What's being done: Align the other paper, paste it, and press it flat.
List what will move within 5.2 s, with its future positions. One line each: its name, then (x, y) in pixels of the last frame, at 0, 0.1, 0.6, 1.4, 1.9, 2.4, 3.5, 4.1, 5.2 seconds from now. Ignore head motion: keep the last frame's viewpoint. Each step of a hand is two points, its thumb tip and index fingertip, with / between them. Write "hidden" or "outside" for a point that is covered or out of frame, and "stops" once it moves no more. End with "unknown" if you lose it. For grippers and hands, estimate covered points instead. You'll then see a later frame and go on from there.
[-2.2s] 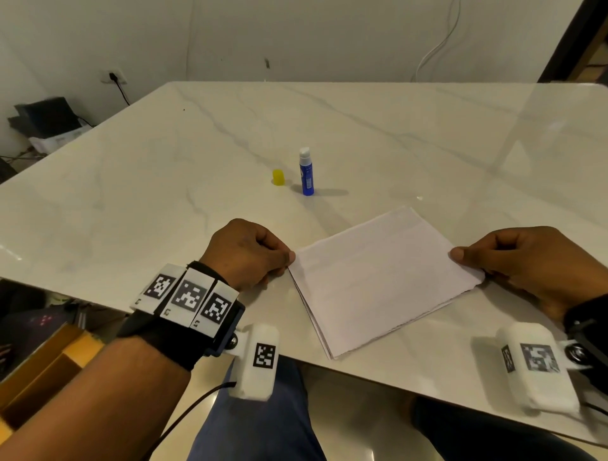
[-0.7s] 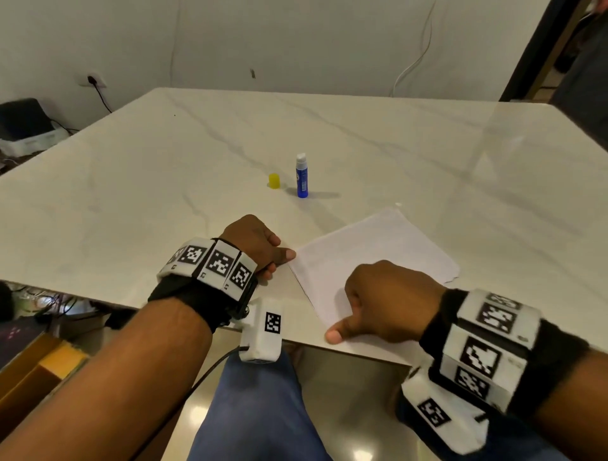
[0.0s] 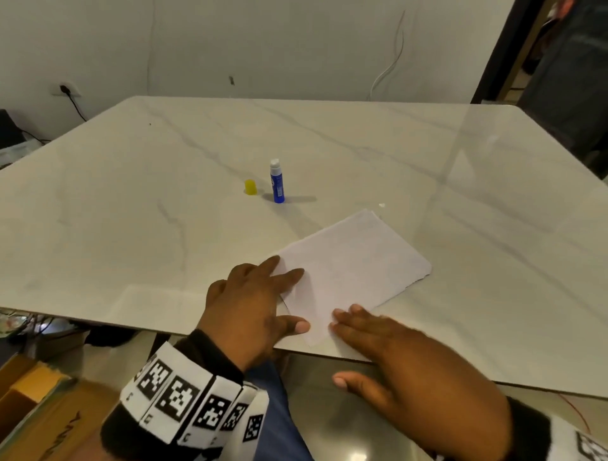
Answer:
white paper sheets: (350, 270) (351, 270) (354, 285) (349, 245) (341, 291) (364, 278) (384, 293) (376, 294) (377, 295)
left hand: (310, 317)/(303, 260) (311, 318)/(305, 260) (302, 335)/(295, 261) (297, 330)/(273, 248) (300, 335)/(277, 248) (301, 339)/(280, 262) (379, 337)/(382, 263) (378, 338)/(380, 261) (379, 336)/(378, 270)
right hand: (327, 370)/(316, 307) (354, 347)/(344, 290) (408, 332)/(404, 291) (297, 340)/(276, 257) (393, 320)/(371, 229) (298, 384)/(293, 287) (421, 330)/(415, 280) (394, 313)/(394, 244) (385, 344)/(378, 288)

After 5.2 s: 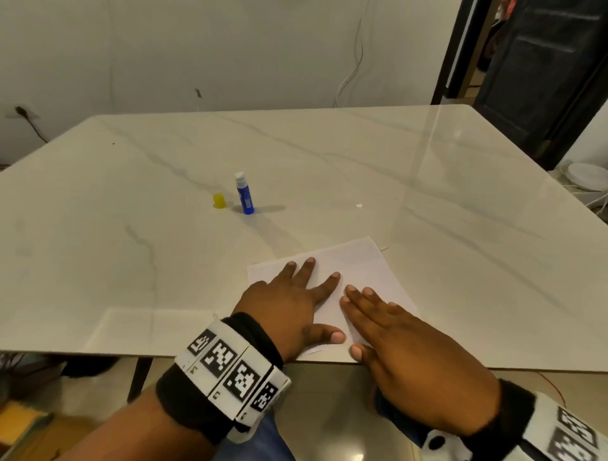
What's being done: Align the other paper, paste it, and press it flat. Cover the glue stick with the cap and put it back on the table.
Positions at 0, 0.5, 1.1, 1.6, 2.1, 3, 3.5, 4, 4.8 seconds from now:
white paper sheets: (334, 295) (314, 299) (315, 259) (316, 236) (331, 223) stops
blue glue stick: (244, 195) (244, 195) (244, 195) (244, 195) (237, 191) (320, 175) (321, 177) (326, 180) (325, 181)
left hand: (343, 334)/(340, 270) (274, 362)/(262, 286) (297, 309)/(272, 258) (280, 245)/(261, 228) (254, 192)/(229, 191) (318, 173)/(327, 166) (322, 175)/(330, 171) (325, 177)/(333, 173) (326, 180)/(334, 174)
right hand: (346, 341)/(338, 287) (342, 342)/(331, 288) (365, 275)/(363, 237) (359, 238)/(357, 213) (335, 203)/(329, 209) (347, 170)/(332, 190) (346, 182)/(338, 187) (348, 177)/(338, 185) (350, 175)/(338, 182)

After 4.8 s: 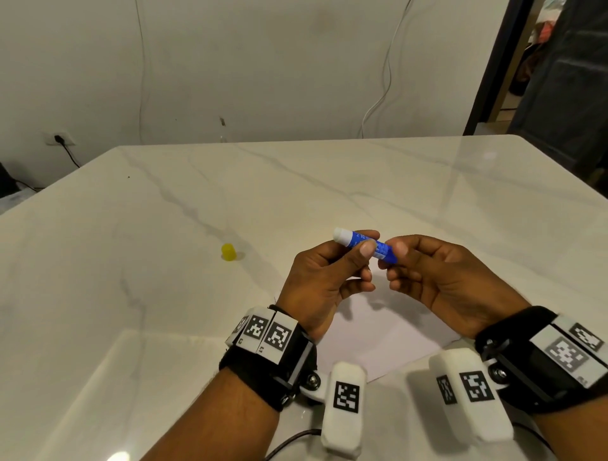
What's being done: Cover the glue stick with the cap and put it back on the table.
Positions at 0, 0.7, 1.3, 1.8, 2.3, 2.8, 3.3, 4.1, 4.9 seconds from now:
right hand: (402, 244)/(382, 246) (399, 239)/(383, 259) (400, 240)/(382, 260) (403, 237)/(381, 255) (401, 244)/(384, 246) (401, 257)/(388, 245) (401, 260)/(390, 246) (402, 246)/(384, 254) (403, 242)/(384, 246)

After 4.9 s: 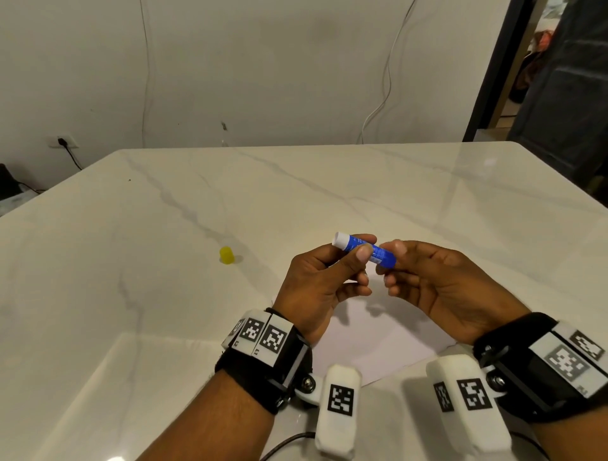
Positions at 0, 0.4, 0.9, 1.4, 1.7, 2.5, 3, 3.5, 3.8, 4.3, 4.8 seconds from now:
blue glue stick: (365, 251) (365, 250) (362, 251) (366, 248) (376, 247) (368, 247) (354, 262) (353, 271) (355, 267) (241, 217) (220, 240)
yellow glue stick cap: (227, 255) (227, 255) (227, 255) (227, 255) (227, 255) (261, 235) (317, 251) (326, 262) (321, 260) (223, 195) (210, 221)
left hand: (366, 252)/(374, 242) (365, 251)/(375, 242) (362, 252)/(372, 243) (367, 253)/(371, 238) (309, 207)/(318, 199) (255, 233)/(257, 228) (306, 252)/(310, 238) (324, 264)/(326, 245) (335, 270)/(336, 249) (240, 212)/(235, 194) (221, 235)/(218, 219)
right hand: (397, 247)/(379, 251) (396, 262)/(385, 249) (395, 261)/(377, 254) (398, 256)/(378, 260) (403, 255)/(378, 259) (399, 262)/(373, 255) (384, 268)/(363, 267) (382, 273)/(362, 280) (381, 263)/(359, 276) (384, 254)/(360, 256) (379, 262)/(356, 263)

